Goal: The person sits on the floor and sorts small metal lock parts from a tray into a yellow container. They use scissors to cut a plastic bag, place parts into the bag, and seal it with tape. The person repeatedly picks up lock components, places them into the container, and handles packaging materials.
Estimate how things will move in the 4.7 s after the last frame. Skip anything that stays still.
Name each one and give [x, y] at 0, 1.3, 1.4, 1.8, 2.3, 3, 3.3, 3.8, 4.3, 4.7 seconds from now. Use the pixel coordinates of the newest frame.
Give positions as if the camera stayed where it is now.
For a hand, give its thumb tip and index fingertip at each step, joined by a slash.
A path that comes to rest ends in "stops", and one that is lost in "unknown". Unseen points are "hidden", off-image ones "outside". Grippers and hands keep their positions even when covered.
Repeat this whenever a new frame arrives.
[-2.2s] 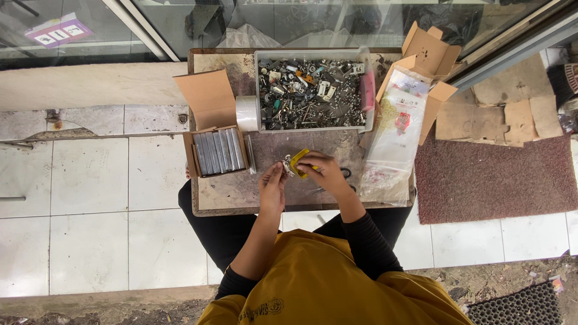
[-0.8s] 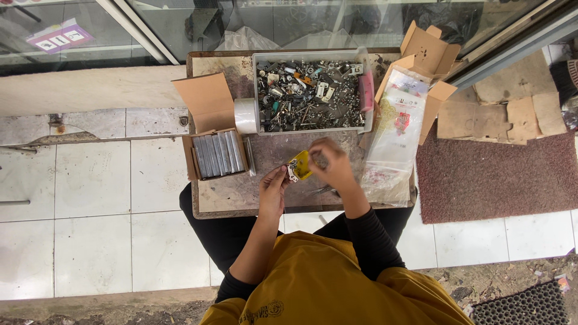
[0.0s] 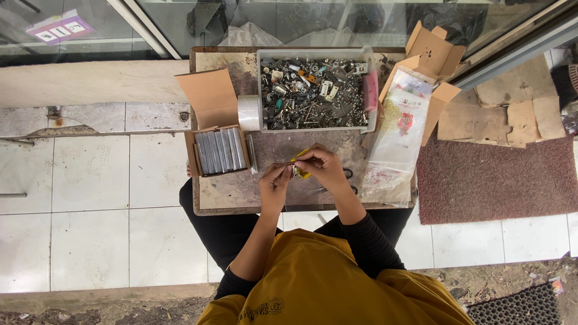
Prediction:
small clear plastic bag: [294, 187] [293, 186] [292, 186] [292, 187] [293, 186] [292, 187] [291, 187] [289, 184] [296, 184] [280, 183]
left hand: [288, 167]/[293, 163] [286, 166]/[290, 162] [286, 167]/[290, 163] [284, 167]/[290, 165] [284, 165]/[290, 163] [285, 168]/[290, 166] [283, 168]/[288, 166] [280, 166]/[284, 163] [293, 168]/[295, 168] [276, 164]/[280, 164]
right hand: [297, 162]/[297, 158] [293, 170]/[295, 161] [294, 169]/[295, 165] [295, 168]/[296, 167] [298, 168]/[296, 169] [294, 168]/[290, 160] [302, 165]/[298, 162] [307, 164]/[298, 156] [300, 172]/[292, 164] [356, 110]/[359, 105]

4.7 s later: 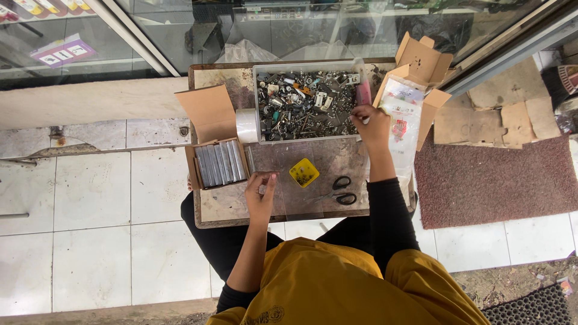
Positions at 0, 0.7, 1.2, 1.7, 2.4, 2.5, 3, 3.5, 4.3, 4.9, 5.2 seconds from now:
small shiny metal lock plate: hidden hidden [349, 122] [306, 164] [307, 162] [303, 163] [308, 162] [304, 163] [304, 178] stops
small clear plastic bag: [278, 192] [279, 195] [285, 191] [303, 184] [308, 185] [308, 185] [308, 186] [308, 185] [303, 194] stops
left hand: [274, 174]/[278, 174] [273, 175]/[280, 178] [281, 174]/[286, 174] [301, 160]/[298, 153] [312, 173]/[306, 164] [311, 173]/[305, 167] [307, 173]/[306, 170] [311, 173]/[303, 164] [306, 185]/[309, 174] stops
right hand: [350, 119]/[353, 113] [349, 116]/[352, 114] [347, 120]/[349, 117] [309, 162]/[310, 159] [314, 162]/[316, 158] [309, 164]/[312, 161] [316, 162]/[317, 159] [312, 165]/[313, 162] [307, 176]/[305, 171] [302, 174]/[302, 171] [305, 169]/[307, 168]

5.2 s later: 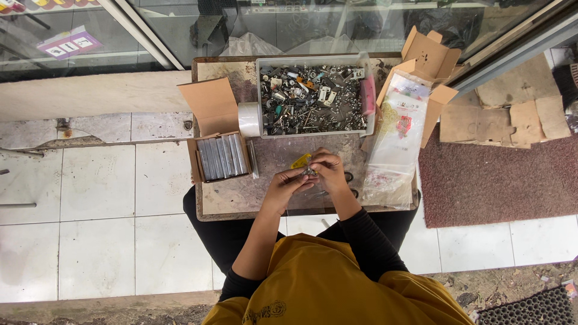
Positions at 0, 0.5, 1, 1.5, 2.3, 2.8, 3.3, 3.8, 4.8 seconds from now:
small shiny metal lock plate: [309, 172] [309, 169] [296, 162] hidden hidden hidden hidden hidden hidden
small shiny metal lock plate: hidden hidden hidden hidden [352, 109] [310, 152] [308, 154] [312, 157] [312, 158]
left hand: [309, 177]/[311, 167] [310, 175]/[311, 164] [296, 172]/[296, 163] [300, 172]/[296, 161] [293, 170]/[298, 166] [314, 167]/[306, 152] [308, 166]/[305, 158] [305, 166]/[308, 159] [299, 160]/[302, 157]
right hand: [308, 164]/[309, 164] [307, 159]/[310, 164] [312, 155]/[313, 155] [321, 145]/[323, 149] [356, 110]/[357, 110] [316, 152]/[315, 154] [314, 157]/[313, 160] stops

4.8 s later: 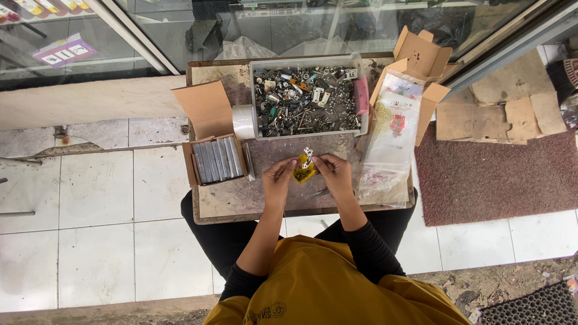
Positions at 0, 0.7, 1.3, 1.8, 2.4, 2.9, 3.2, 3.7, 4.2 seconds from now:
left hand: [294, 161]/[297, 157] [302, 164]/[302, 161] [303, 165]/[303, 161] [305, 165]/[303, 161] [304, 168]/[303, 166] [300, 166]/[301, 164] [298, 165]/[300, 164] [307, 167]/[306, 162] [302, 163]/[306, 160]

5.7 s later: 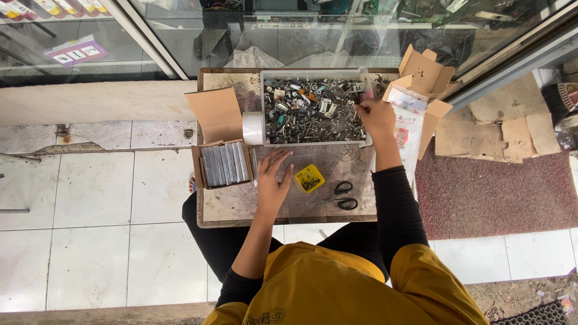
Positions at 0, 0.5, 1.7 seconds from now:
small shiny metal lock plate: [351, 105] [324, 142] [320, 153]
small clear plastic bag: [287, 172] [328, 159] [321, 171]
left hand: [290, 163]/[289, 150] [323, 155]/[320, 141] [317, 153]/[315, 141]
right hand: [355, 108]/[359, 108] [332, 137]/[331, 140] [328, 150]/[328, 153]

